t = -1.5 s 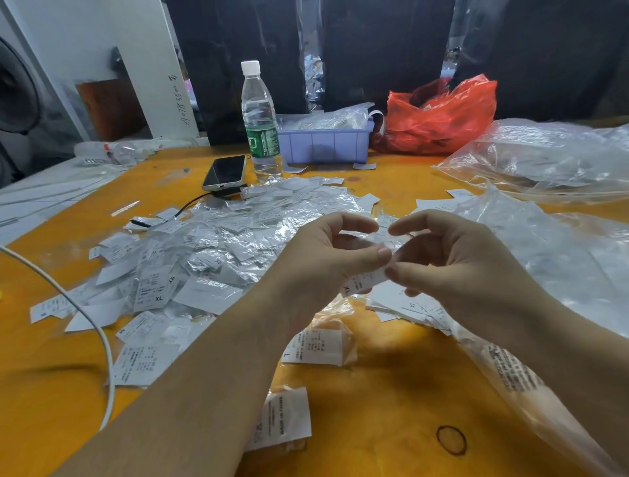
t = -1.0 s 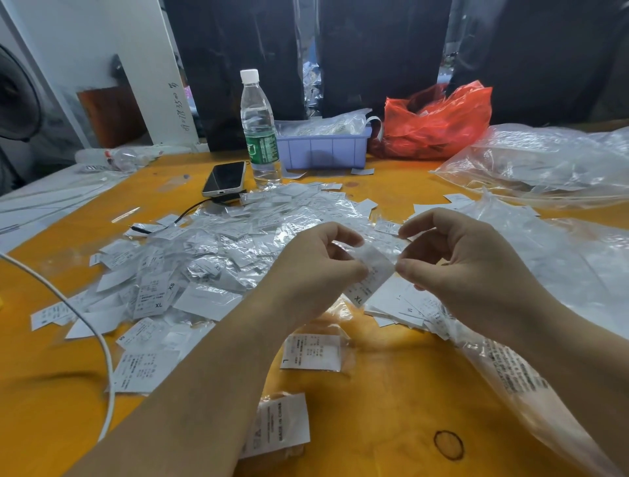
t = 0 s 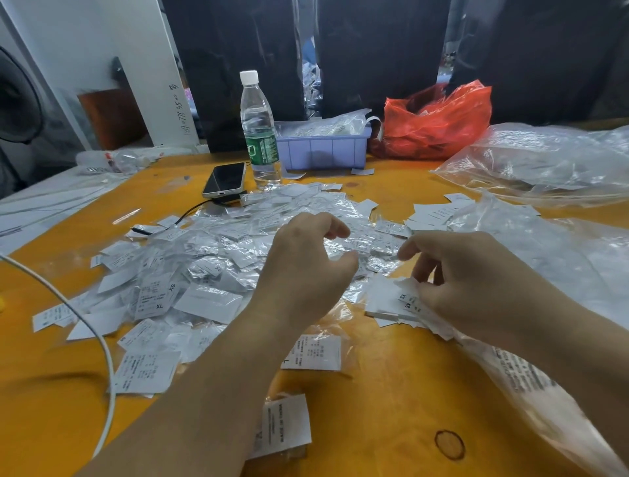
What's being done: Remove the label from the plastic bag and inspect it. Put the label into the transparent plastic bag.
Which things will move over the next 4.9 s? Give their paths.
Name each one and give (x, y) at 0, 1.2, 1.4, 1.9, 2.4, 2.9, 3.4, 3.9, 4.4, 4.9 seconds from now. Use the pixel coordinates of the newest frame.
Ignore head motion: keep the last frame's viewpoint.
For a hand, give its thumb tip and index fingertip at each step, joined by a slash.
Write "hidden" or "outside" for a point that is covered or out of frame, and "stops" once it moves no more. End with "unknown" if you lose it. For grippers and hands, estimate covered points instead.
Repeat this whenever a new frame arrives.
white printed size label: (413, 300) (383, 257) (372, 257) (364, 254) (373, 271) (381, 280) (391, 294) (398, 304) stops
large clear printed plastic bag: (550, 302) (550, 302) (550, 302) (550, 302) (550, 302) outside outside outside outside outside
left hand: (356, 248)/(353, 229) (376, 250)/(375, 239) (373, 257)/(367, 223) (365, 263)/(370, 213) (369, 266)/(383, 253) (377, 274)/(390, 262) (393, 282)/(400, 271) (401, 293)/(408, 276) (403, 294)/(410, 278) (403, 295)/(411, 280)
right hand: (417, 277)/(393, 260) (400, 271)/(391, 267) (396, 280)/(381, 283) (391, 269)/(375, 259) (422, 273)/(386, 253) (470, 325)/(428, 309) (528, 317)/(458, 307) (512, 342)/(488, 336) (510, 349)/(486, 323) (507, 346)/(477, 290)

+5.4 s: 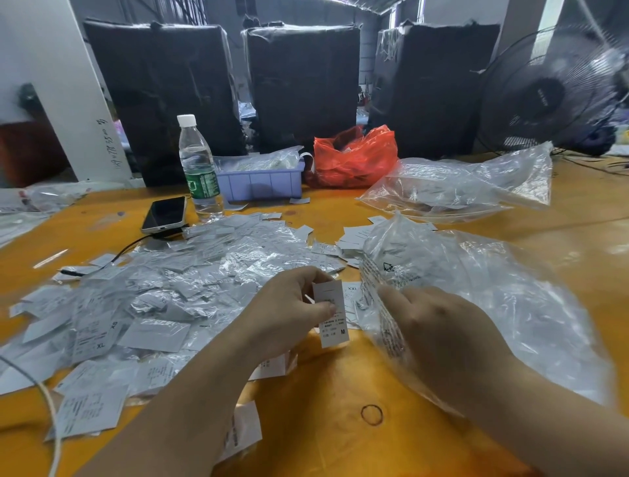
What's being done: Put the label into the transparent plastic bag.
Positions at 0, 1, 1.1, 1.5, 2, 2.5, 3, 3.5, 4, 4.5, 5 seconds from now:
white printed size label: (331, 313) (300, 292) (299, 289) (298, 294) (289, 289) (288, 286) (271, 260) (281, 267) (277, 262) stops
small clear plastic bag: hidden (309, 272) (305, 273) (313, 283) (310, 289) (311, 284) (316, 288) (324, 296) (319, 290) stops
large clear printed plastic bag: (486, 317) (418, 285) stops
left hand: (334, 304)/(339, 291) (290, 272)/(306, 274) (292, 266)/(308, 276) (307, 265)/(309, 284) (294, 264)/(300, 275) (297, 251)/(298, 273) (280, 263)/(276, 232) (289, 272)/(288, 236) (281, 265)/(281, 230) stops
right hand: (409, 351)/(386, 301) (305, 247)/(309, 254) (302, 246)/(305, 250) (309, 259)/(314, 257) (310, 298)/(298, 273) (304, 286)/(306, 284) (305, 285)/(312, 284) (303, 285)/(316, 289) (305, 279)/(324, 289) stops

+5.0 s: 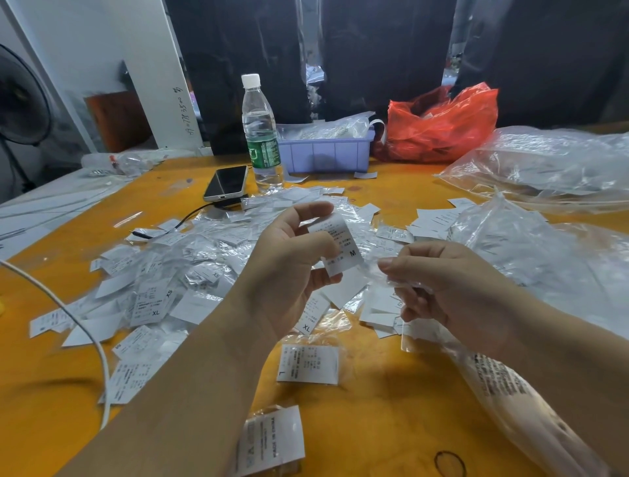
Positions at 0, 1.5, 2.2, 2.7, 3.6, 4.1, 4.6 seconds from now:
white printed size label: (336, 245) (360, 242) (341, 230) (350, 237) (375, 253) (400, 279) (403, 287)
small clear plastic bag: (391, 288) (400, 289) (396, 286) (400, 291) (408, 293) (402, 284) (401, 284)
left hand: (343, 250)/(344, 206) (363, 254)/(370, 242) (341, 242)/(350, 228) (348, 246)/(360, 232) (343, 226)/(351, 234) (373, 249)/(387, 261) (377, 252)/(382, 259)
right hand: (372, 267)/(400, 285) (381, 269)/(389, 277) (372, 269)/(389, 280) (381, 270)/(398, 284) (368, 282)/(377, 279) (379, 276)/(375, 266) (386, 277)/(376, 241)

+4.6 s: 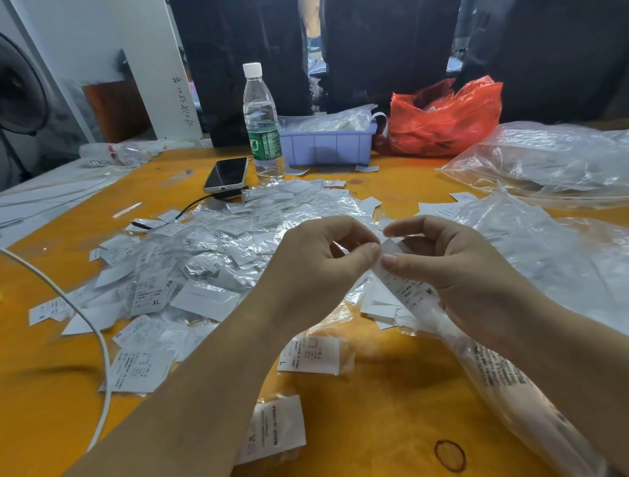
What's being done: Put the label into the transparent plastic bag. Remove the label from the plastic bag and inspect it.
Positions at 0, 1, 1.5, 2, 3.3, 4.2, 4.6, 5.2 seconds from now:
white printed size label: hidden (387, 310) (376, 271) (379, 279) (383, 273) (385, 271) (405, 256) (408, 233)
white printed size label: hidden hidden hidden hidden hidden hidden (384, 266) (386, 298)
left hand: (379, 243)/(385, 250) (332, 259)/(344, 246) (383, 276)/(374, 293) (375, 274)/(362, 291) (372, 300)/(357, 309) (376, 282)/(371, 294) (368, 262)/(370, 285) (351, 272)/(358, 283)
right hand: (388, 267)/(379, 232) (386, 295)/(369, 278) (390, 262)/(368, 264) (388, 266)/(382, 267) (407, 269)/(395, 272) (378, 283)/(382, 219) (396, 264)/(399, 216) (405, 229)/(402, 229)

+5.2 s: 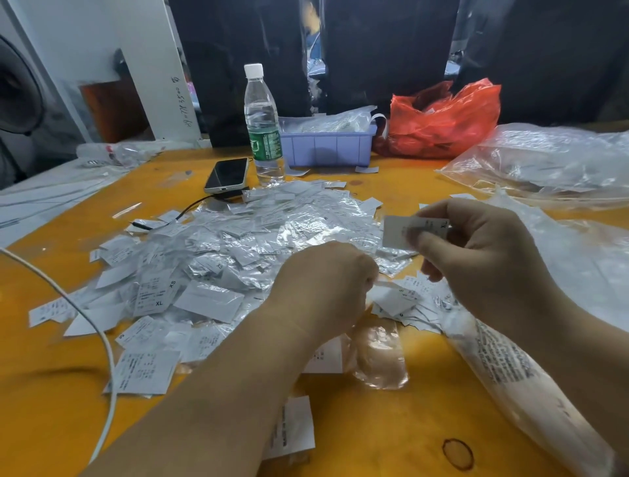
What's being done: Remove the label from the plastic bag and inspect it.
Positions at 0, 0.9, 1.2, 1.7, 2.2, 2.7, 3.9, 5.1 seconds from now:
white printed size label: (414, 233) (402, 249) (411, 232) (399, 240) (421, 214) (402, 240) (386, 248) (399, 223)
small clear plastic bag: (379, 354) (366, 300) (375, 270) (372, 265) (383, 255) (377, 259) (368, 248) (386, 238)
white printed size label: (391, 298) (406, 292) stops
left hand: (355, 273)/(362, 284) (364, 247)/(362, 257) (379, 246)/(370, 234) (394, 264)/(381, 234) (398, 282)/(389, 235) (399, 284)/(389, 222) (377, 239)/(366, 213) (384, 239)/(376, 227)
right hand: (410, 229)/(408, 229) (406, 253)/(418, 263) (402, 243)/(394, 238) (399, 256)/(381, 240) (425, 230)/(417, 220) (390, 251)/(402, 251) (403, 231)/(406, 242) (424, 223)/(419, 230)

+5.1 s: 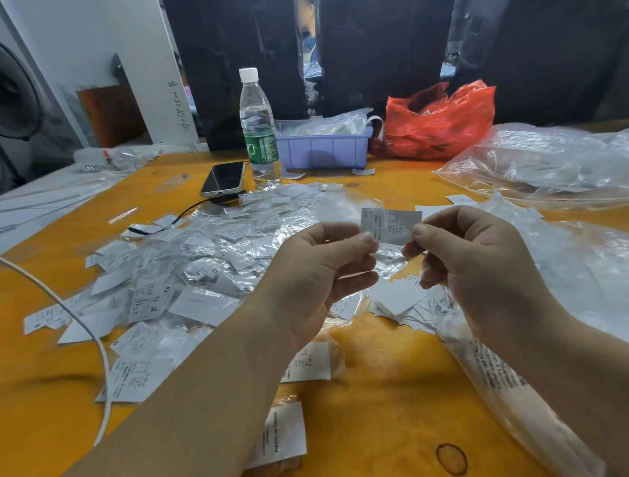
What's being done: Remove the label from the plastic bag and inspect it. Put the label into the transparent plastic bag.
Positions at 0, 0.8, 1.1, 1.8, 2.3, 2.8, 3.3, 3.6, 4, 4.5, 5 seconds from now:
white printed size label: (391, 226) (371, 239) (371, 246) (354, 245) (354, 253) (340, 305) hidden hidden hidden hidden hidden
small clear plastic bag: (378, 241) (368, 234) (367, 241) (360, 245) (363, 252) (340, 305) hidden hidden hidden hidden hidden
white printed size label: hidden hidden hidden hidden hidden (383, 297) (365, 257) (369, 262) (375, 266) (388, 276) (394, 282)
large clear printed plastic bag: (543, 300) (543, 300) (543, 300) (543, 300) (543, 300) (543, 300) (543, 300) (543, 300) (543, 300) outside outside
left hand: (376, 243)/(369, 230) (395, 253)/(395, 239) (374, 241)/(374, 240) (384, 250)/(368, 219) (352, 243)/(354, 232) (332, 254)/(329, 230) (386, 263)/(376, 272) (385, 270)/(378, 279) (387, 273)/(379, 282) (397, 280)/(394, 291) (403, 288)/(399, 302)
right hand: (417, 226)/(412, 232) (395, 245)/(391, 254) (390, 246)/(387, 260) (383, 251)/(381, 263) (391, 250)/(390, 260) (378, 300)/(396, 307) (381, 263)/(378, 272) (380, 277)/(386, 274) (407, 304)/(429, 315) (517, 307)/(463, 283) (533, 357)/(515, 361)

